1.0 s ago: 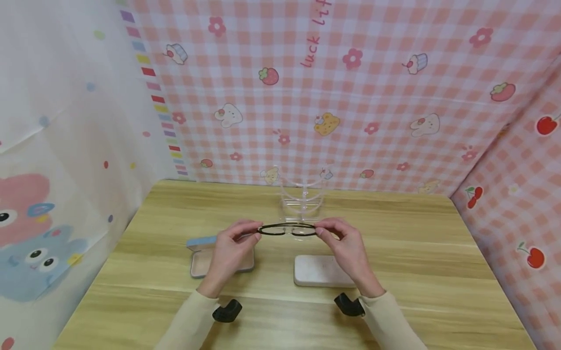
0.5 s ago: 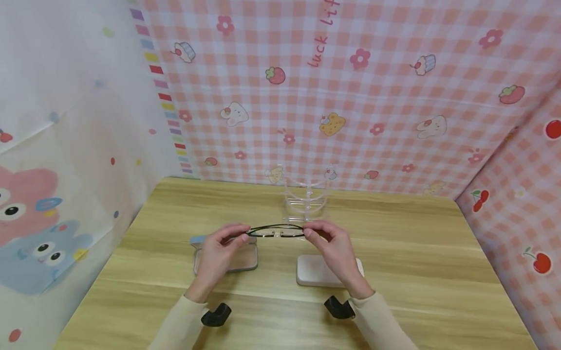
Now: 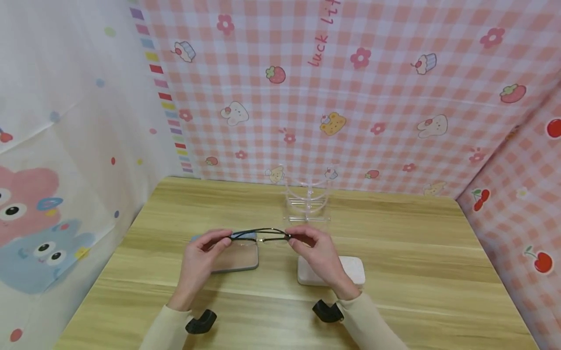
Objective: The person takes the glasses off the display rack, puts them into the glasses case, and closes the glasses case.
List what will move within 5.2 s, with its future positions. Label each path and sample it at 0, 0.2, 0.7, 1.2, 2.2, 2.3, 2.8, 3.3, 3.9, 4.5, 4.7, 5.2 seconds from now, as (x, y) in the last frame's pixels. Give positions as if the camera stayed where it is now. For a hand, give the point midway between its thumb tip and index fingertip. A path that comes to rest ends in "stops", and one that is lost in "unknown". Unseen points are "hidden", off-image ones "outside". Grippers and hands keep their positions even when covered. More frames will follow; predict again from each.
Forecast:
black-framed glasses: (260, 235) (253, 238) (235, 247) (227, 254) stops
left hand: (233, 234) (226, 237) (209, 243) (201, 248) (204, 250) (204, 251) (204, 251) (192, 245) (198, 234) (200, 236) (200, 238) (202, 244)
right hand: (286, 234) (280, 236) (265, 242) (255, 247) (253, 247) (253, 248) (253, 248) (261, 240) (253, 228) (250, 233) (250, 235) (249, 243)

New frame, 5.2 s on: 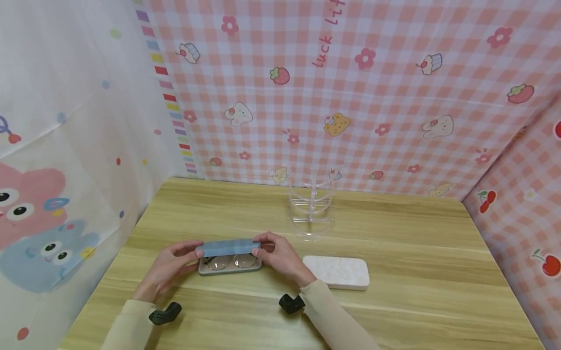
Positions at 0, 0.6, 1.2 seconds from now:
right hand: (252, 244) (253, 250) (253, 256)

